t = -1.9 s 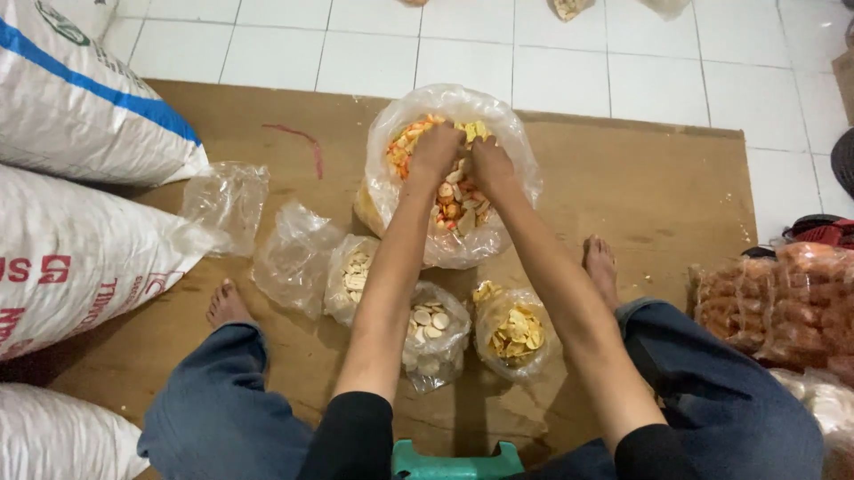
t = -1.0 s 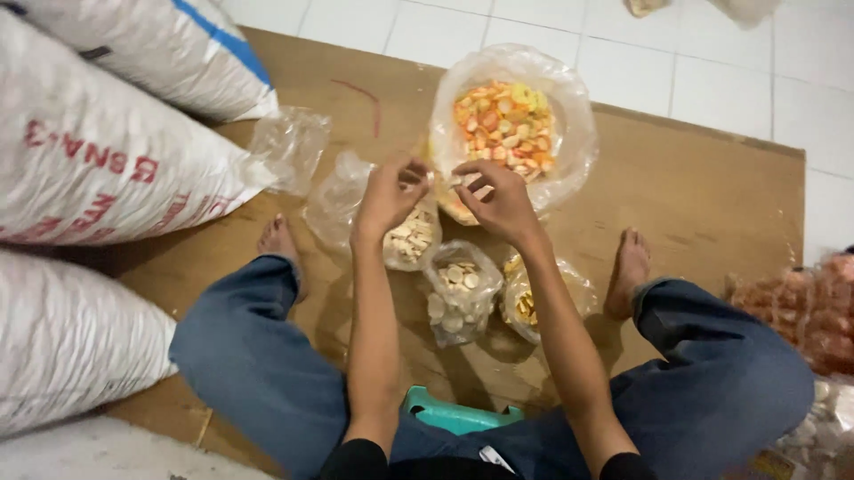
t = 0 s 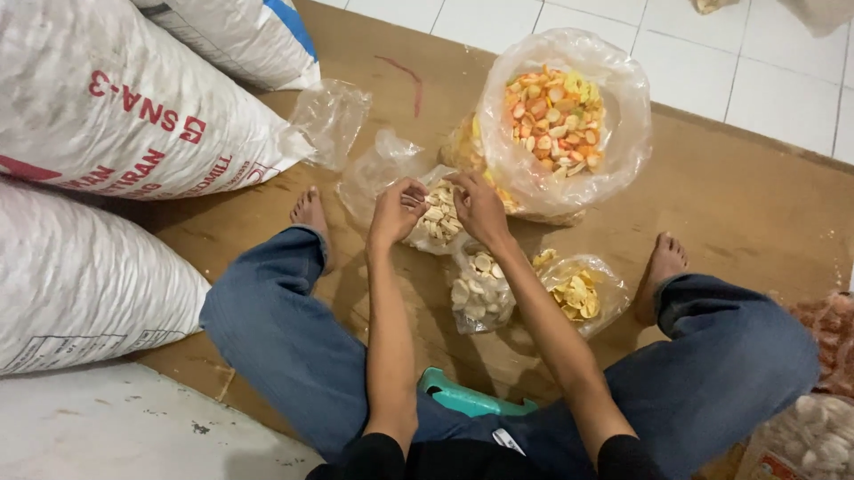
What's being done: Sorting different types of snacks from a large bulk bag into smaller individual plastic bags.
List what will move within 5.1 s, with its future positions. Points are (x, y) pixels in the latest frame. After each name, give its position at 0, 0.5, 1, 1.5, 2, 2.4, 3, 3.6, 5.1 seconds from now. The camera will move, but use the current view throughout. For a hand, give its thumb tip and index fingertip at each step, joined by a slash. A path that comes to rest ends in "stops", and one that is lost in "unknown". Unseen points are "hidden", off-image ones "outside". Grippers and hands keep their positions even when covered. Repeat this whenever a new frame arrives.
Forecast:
small bunch of white cracker pieces: (426, 201) (438, 201) (440, 201) (447, 199) hidden hidden hidden hidden hidden
few yellow chips: hidden hidden hidden hidden hidden hidden hidden (560, 116) (613, 271)
left hand: (427, 207)/(427, 191) (438, 208)/(439, 193) (441, 209)/(437, 192) (446, 201)/(450, 190) (463, 174)/(465, 158) (549, 124)/(555, 121) (542, 125)/(546, 121) (530, 116)/(539, 109) (584, 272)/(593, 266)
right hand: (455, 195)/(442, 181) (448, 205)/(440, 191) (447, 212)/(442, 193) (453, 208)/(449, 187) (500, 194)/(493, 161) (571, 137)/(569, 125) (563, 140)/(559, 134) (561, 124)/(561, 117) (623, 276)/(619, 274)

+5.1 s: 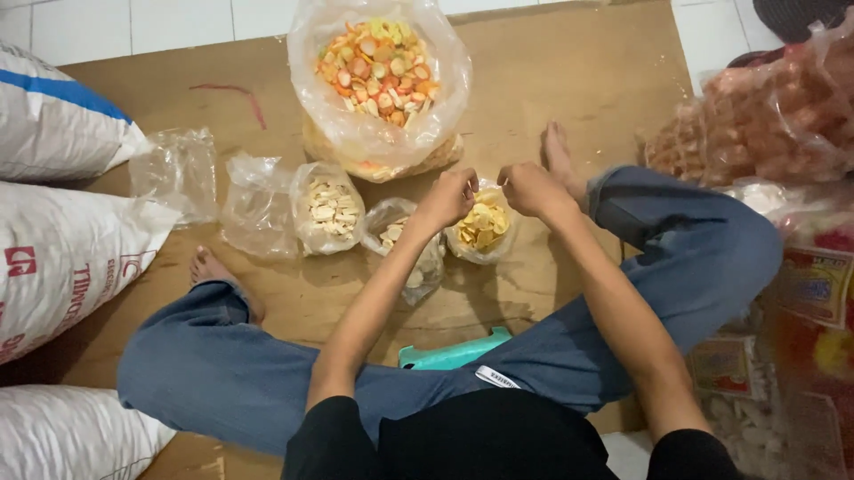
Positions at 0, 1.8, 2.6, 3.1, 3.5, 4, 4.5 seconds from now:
small white oblong cracker: hidden hidden hidden hidden (317, 105) (275, 189) (272, 199)
small white oblong cracker: hidden hidden hidden hidden (333, 90) (298, 179) (295, 189)
left hand: (471, 202)/(475, 193) (404, 106)/(405, 92) (381, 96)/(386, 95) (378, 93)/(380, 85) (318, 112)/(317, 101) (273, 191)/(273, 183) (274, 204)/(274, 195)

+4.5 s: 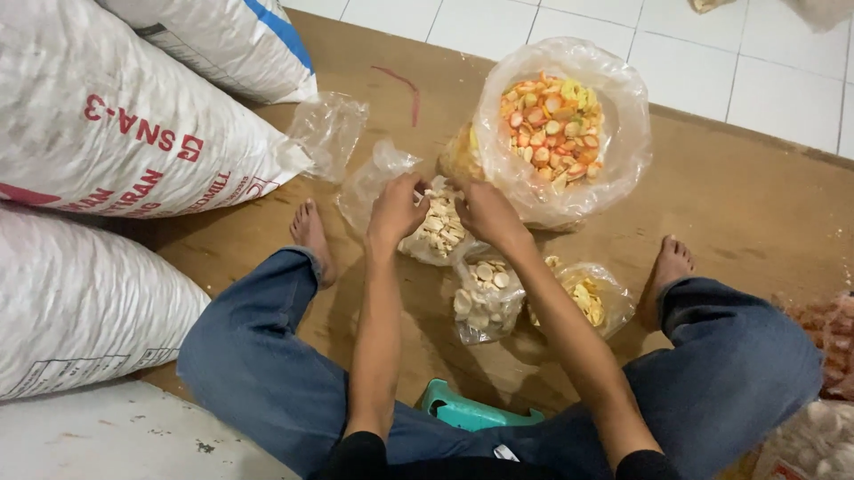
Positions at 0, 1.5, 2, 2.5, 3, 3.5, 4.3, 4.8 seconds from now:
small white oblong cracker: hidden hidden hidden hidden hidden hidden (539, 149) (542, 125)
left hand: (427, 200)/(429, 192) (505, 159)/(507, 150) (520, 138)/(527, 135) (504, 141)/(503, 131) (508, 131)/(506, 117) (504, 133)/(509, 129) (515, 173)/(508, 178) (512, 141)/(505, 132)
right hand: (456, 204)/(447, 190) (559, 161)/(555, 144) (526, 198)/(522, 190) (516, 170)/(517, 149) (523, 151)/(524, 142) (535, 148)/(539, 141) (544, 153)/(546, 147) (540, 133)/(544, 117)

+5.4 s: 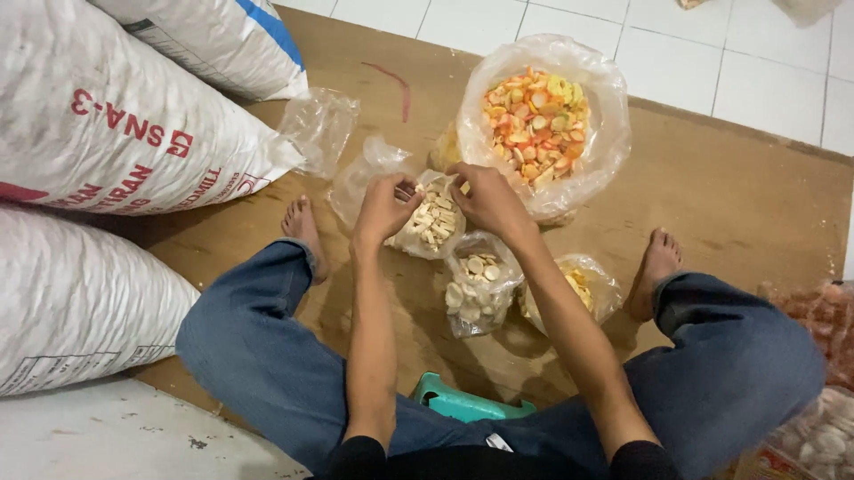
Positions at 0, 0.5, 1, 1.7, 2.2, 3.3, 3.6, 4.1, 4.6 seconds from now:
large clear bag of mixed colorful crackers: (539, 131) (539, 131) (539, 131) (539, 131) (538, 129) (542, 149) (549, 146) (551, 133) (549, 134)
left hand: (425, 196)/(418, 187) (424, 201)/(420, 188) (427, 207)/(421, 198) (488, 157)/(490, 147) (521, 130)/(524, 126) (521, 138)/(530, 124) (524, 138)/(534, 124) (535, 139)/(531, 117) (526, 157)/(527, 115)
right hand: (451, 189)/(446, 174) (452, 190)/(447, 178) (455, 198)/(450, 186) (525, 153)/(522, 142) (520, 197)/(509, 173) (535, 187)/(523, 188) (545, 188)/(538, 182) (566, 129)/(540, 110) (562, 118)/(555, 90)

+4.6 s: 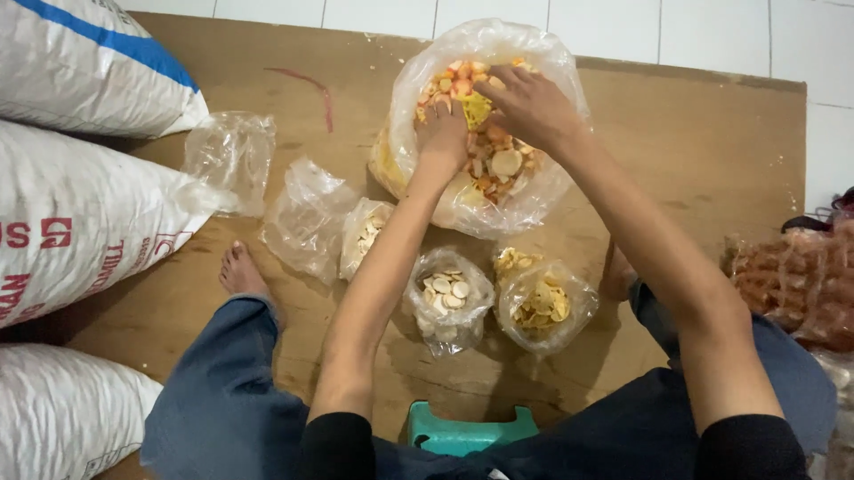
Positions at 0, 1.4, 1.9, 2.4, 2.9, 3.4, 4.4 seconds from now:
white stick-shaped cracker: hidden (498, 133) (488, 161) (484, 181) (401, 243) (374, 258) (372, 261)
large round white cracker: hidden (511, 126) (511, 153) (511, 194) (468, 285) (455, 297) (461, 295)
left hand: (462, 159)/(453, 111) (506, 146)/(492, 145) (495, 172)/(486, 155) (482, 184)/(484, 161) (406, 252)/(401, 231) (373, 266)/(367, 249) (373, 270)/(367, 245)
right hand: (491, 115)/(476, 84) (514, 138)/(525, 122) (511, 166)/(522, 149) (508, 191)/(504, 160) (467, 296)/(462, 269) (456, 303)/(445, 277) (462, 308)/(456, 281)

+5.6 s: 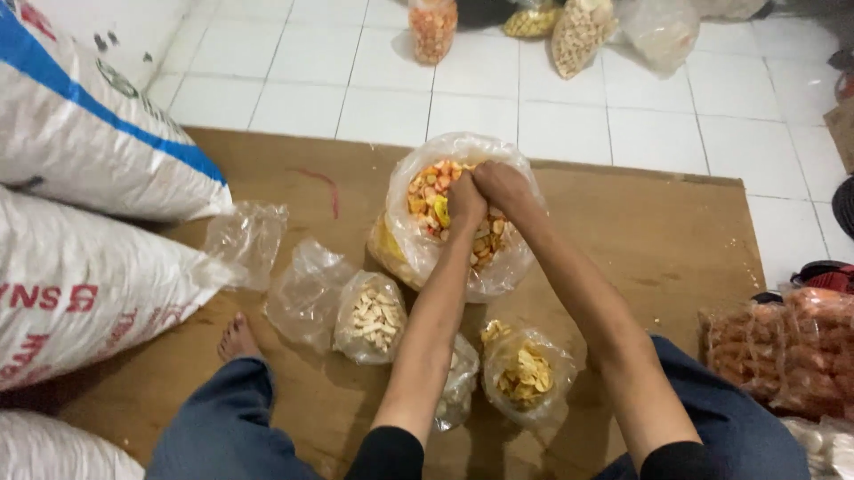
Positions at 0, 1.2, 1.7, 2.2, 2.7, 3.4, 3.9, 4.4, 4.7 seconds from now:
round white cracker: hidden (448, 271) (428, 351) (414, 369) (418, 366) (423, 363) hidden hidden hidden
round white cracker: hidden (480, 261) (453, 373) (445, 374) (441, 388) (448, 385) hidden hidden hidden
left hand: (485, 197)/(480, 191) (451, 279)/(444, 263) (431, 359)/(429, 346) (410, 372)/(413, 357) (417, 370)/(419, 356) (423, 368)/(419, 354) (439, 374)/(430, 361) (448, 259)/(453, 252) (429, 227)/(432, 223)
right hand: (483, 181)/(481, 182) (480, 275)/(489, 262) (460, 377)/(458, 364) (445, 373)/(444, 363) (441, 389)/(440, 377) (450, 389)/(449, 371) (466, 378)/(464, 360) (491, 257)/(493, 244) (479, 249)/(475, 245)

